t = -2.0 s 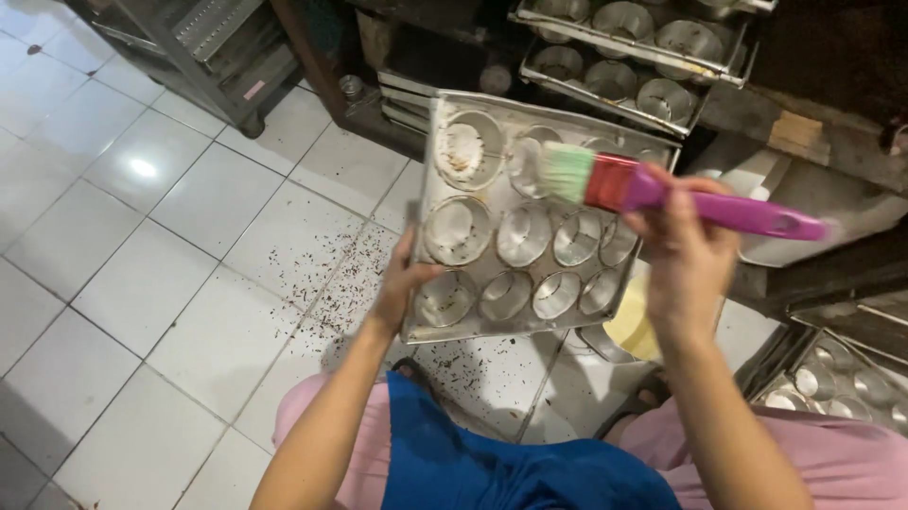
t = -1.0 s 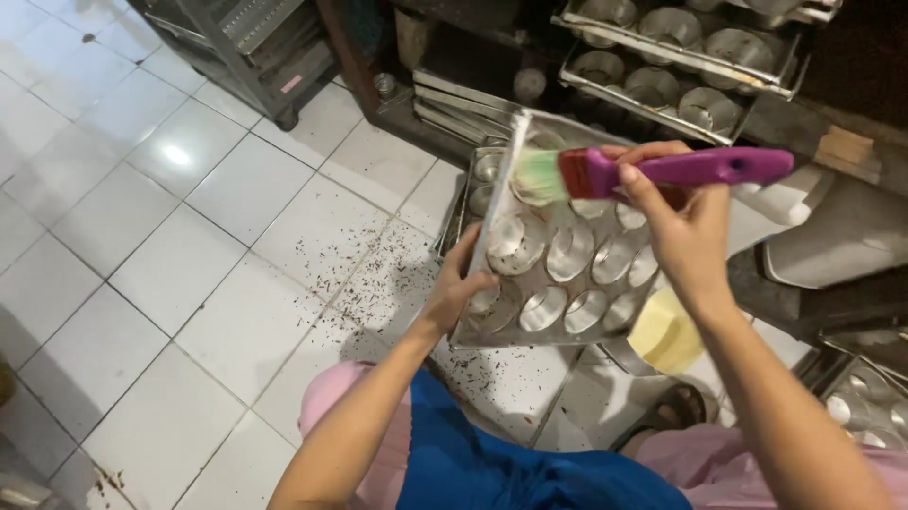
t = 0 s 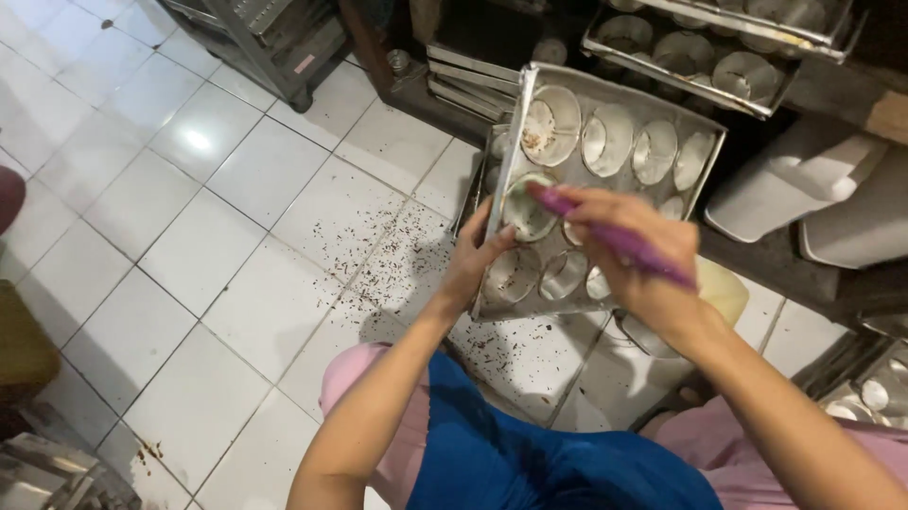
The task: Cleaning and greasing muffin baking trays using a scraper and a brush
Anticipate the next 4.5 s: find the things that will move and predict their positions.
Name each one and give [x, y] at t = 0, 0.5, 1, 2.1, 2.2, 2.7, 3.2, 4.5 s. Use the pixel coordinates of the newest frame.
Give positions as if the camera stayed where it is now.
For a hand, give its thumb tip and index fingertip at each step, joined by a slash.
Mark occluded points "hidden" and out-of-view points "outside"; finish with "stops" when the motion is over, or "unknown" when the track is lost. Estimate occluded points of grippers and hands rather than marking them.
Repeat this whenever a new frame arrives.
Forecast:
metal twelve-cup muffin tray: [596, 198] [606, 196] [597, 202] [590, 203] [591, 202] [600, 210] [613, 222] [580, 203]
purple-handled brush with green bristles: [603, 231] [674, 266] [555, 340] [599, 336] [604, 319] [690, 252] [689, 269] [743, 254]
left hand: [528, 228]/[518, 182] [499, 218]/[512, 186] [525, 234]/[517, 191] [500, 249]/[477, 190] [500, 253]/[477, 192] [493, 261]/[478, 201] [512, 280]/[510, 208] [458, 251]/[464, 198]
right hand: [567, 211]/[566, 198] [658, 263]/[665, 252] [544, 333]/[538, 323] [591, 334]/[580, 319] [585, 323]/[581, 314] [691, 242]/[689, 242] [643, 265]/[642, 256] [741, 238]/[741, 236]

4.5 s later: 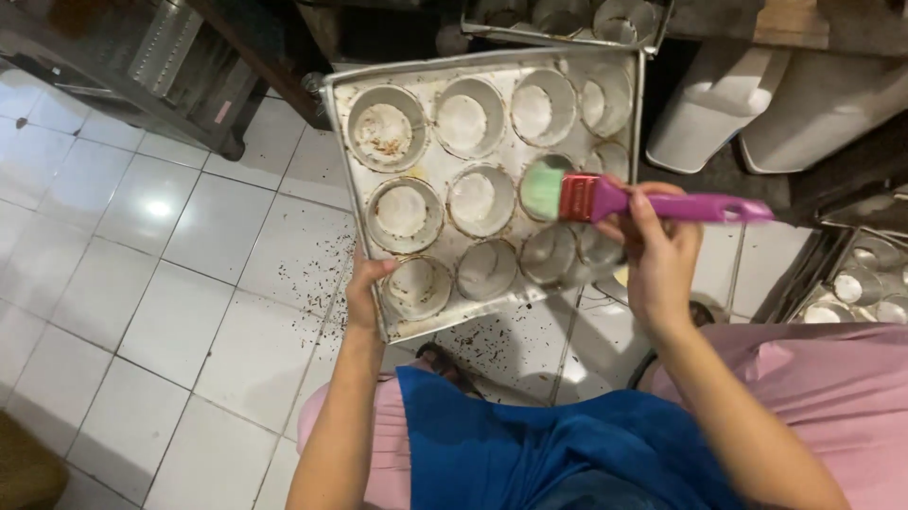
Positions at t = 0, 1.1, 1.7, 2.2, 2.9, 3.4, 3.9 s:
metal twelve-cup muffin tray: [497, 191] [458, 185] [436, 178] [439, 182] [431, 175] [427, 183] [441, 197]
purple-handled brush with green bristles: [645, 203] [585, 243] [684, 233] [608, 245] [655, 176] [665, 143] [644, 114]
left hand: [390, 269]/[388, 214] [377, 272]/[357, 210] [346, 269]/[333, 218] [346, 275]/[331, 222] [322, 280]/[326, 235] [315, 281]/[325, 244] [342, 272]/[338, 226]
right hand: [638, 188]/[641, 186] [564, 246]/[565, 233] [704, 234]/[701, 229] [601, 245]/[590, 221] [658, 167]/[665, 164] [680, 133]/[680, 129] [610, 118]/[616, 106]

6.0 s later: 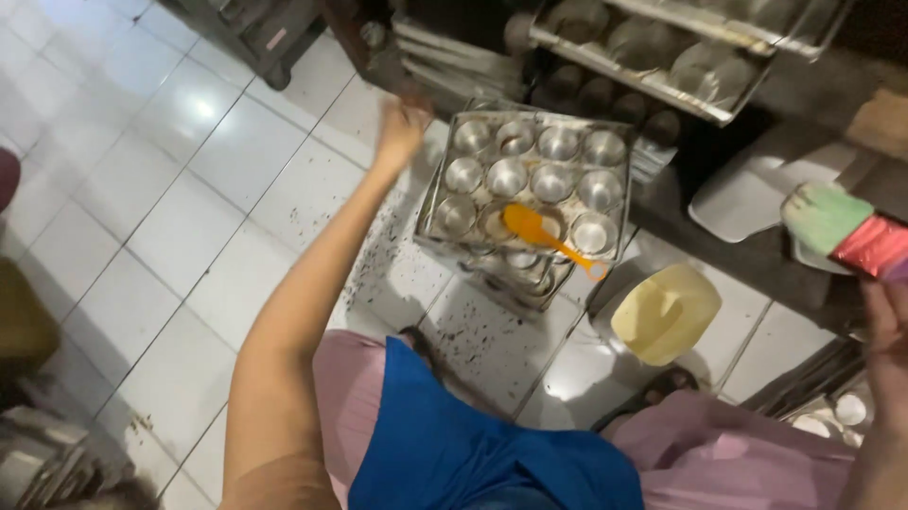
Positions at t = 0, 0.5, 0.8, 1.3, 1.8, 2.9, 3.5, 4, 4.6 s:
purple-handled brush with green bristles: [891, 255] [783, 268] [739, 190] [640, 149] [626, 144] stops
metal twelve-cup muffin tray with brown crust: [532, 184] [543, 196] [537, 180] [526, 161] [515, 172] [457, 226] [463, 214] [487, 221] [512, 251]
orange plastic scraper spatula: [550, 238] [550, 238] [550, 238] [550, 238] [547, 250] [473, 292] [447, 313] [464, 281] [514, 261]
left hand: [420, 108]/[405, 94] [462, 196]/[456, 203] [451, 179]/[450, 183] [445, 169]/[455, 183] [441, 165]/[459, 178] [347, 220]/[407, 212] [353, 237]/[379, 223] [426, 264]/[435, 226] [437, 293]/[455, 251]
right hand: [879, 294]/[873, 280] [812, 267]/[813, 255] [726, 202]/[735, 186] [665, 158]/[651, 145] [545, 257]/[555, 242] [465, 287]/[454, 280] [452, 313]/[435, 286] [463, 296]/[462, 276] [517, 257]/[499, 241]

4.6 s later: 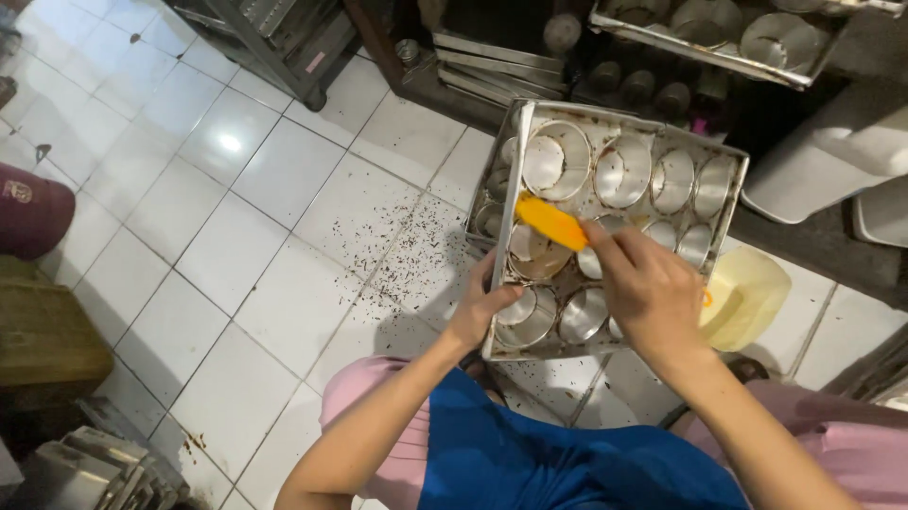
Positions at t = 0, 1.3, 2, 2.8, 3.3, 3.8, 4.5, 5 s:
metal twelve-cup muffin tray with brown crust: [617, 234] [624, 229] [590, 203] [578, 219] [585, 205] [604, 215] [580, 248] [546, 182]
orange plastic scraper spatula: [603, 248] [676, 155] [696, 172] [619, 196] [701, 149] [663, 178] [701, 146] [723, 166]
left hand: [524, 288]/[533, 245] [511, 288]/[508, 241] [474, 272]/[477, 230] [517, 317]/[494, 275] [480, 281]/[479, 232] [473, 280]/[475, 229] [435, 244]/[468, 215] [375, 191]/[446, 167]
right hand: [606, 244]/[586, 229] [665, 150]/[659, 129] [681, 180]/[696, 152] [598, 184]/[617, 187] [685, 157]/[656, 132] [655, 171]/[667, 164] [683, 163]/[664, 119] [666, 162]/[661, 177]

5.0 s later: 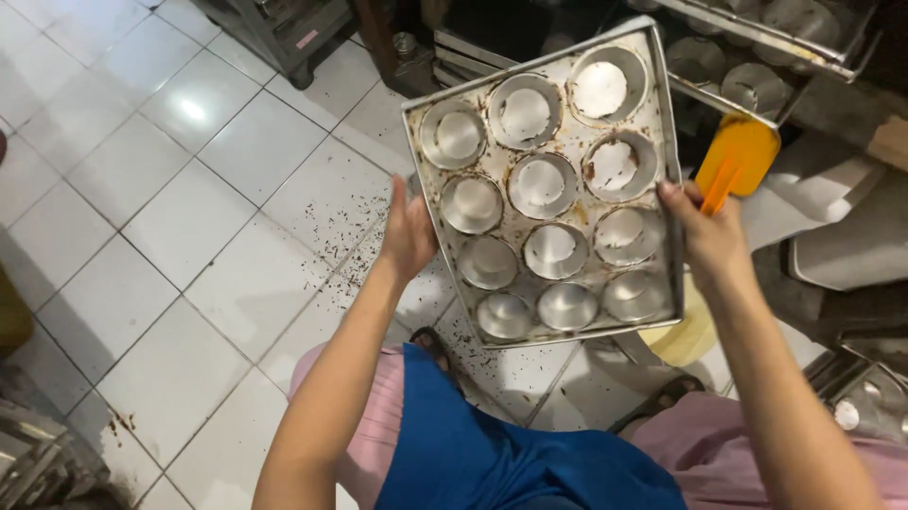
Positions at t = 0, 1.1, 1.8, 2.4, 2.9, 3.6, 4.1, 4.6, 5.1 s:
metal twelve-cup muffin tray with brown crust: [550, 191] [512, 139] [540, 164] [519, 161] [494, 149] [515, 154] [523, 159] [547, 156] [555, 173]
orange plastic scraper spatula: [717, 198] [673, 244] [632, 227] [651, 247] [608, 245] [641, 262] [671, 257] [586, 280] [643, 246]
left hand: [386, 176]/[455, 164] [381, 194]/[403, 182] [421, 216]/[426, 191] [396, 197]/[403, 196] [376, 197]/[402, 181] [376, 190]/[404, 176] [401, 199]/[422, 181] [431, 207]/[455, 190] [448, 215]/[456, 193]
right hand: [667, 187]/[659, 201] [648, 249]/[669, 234] [612, 236]/[599, 218] [629, 250]/[625, 251] [612, 260]/[603, 227] [635, 264]/[626, 263] [656, 256]/[643, 253] [579, 271]/[577, 278] [635, 251]/[605, 223]

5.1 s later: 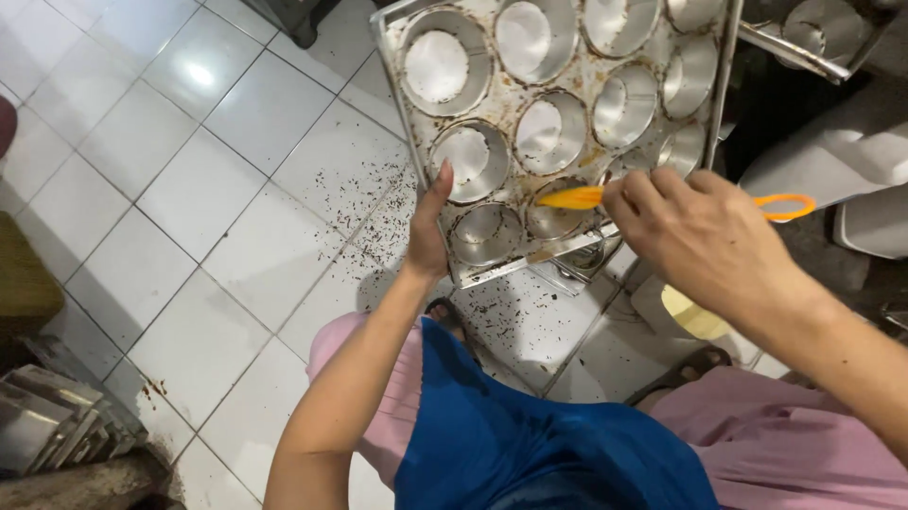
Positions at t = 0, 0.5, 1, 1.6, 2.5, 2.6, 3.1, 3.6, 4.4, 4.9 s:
metal twelve-cup muffin tray with brown crust: [567, 120] [562, 109] [589, 123] [601, 128] [607, 149] [607, 149] [614, 139] [616, 143] [638, 159] [624, 146]
orange plastic scraper spatula: [667, 203] [665, 227] [697, 228] [579, 266] [603, 228] [587, 244] [584, 255] [669, 165] [611, 215] [601, 231]
left hand: [447, 175]/[456, 147] [443, 171]/[448, 148] [460, 168]/[465, 144] [471, 167]/[485, 145] [457, 163]/[497, 141] [456, 164]/[491, 140] [442, 163]/[456, 142] [474, 173]/[502, 149] [486, 180]/[515, 146] [485, 171]/[494, 146]
right hand: [657, 208]/[625, 177] [653, 247]/[644, 229] [656, 237]/[663, 224] [557, 264]/[562, 269] [586, 224]/[593, 218] [574, 228]/[572, 219] [562, 251]/[549, 232] [652, 174]/[651, 168] [591, 198]/[594, 183] [582, 218]/[580, 199]

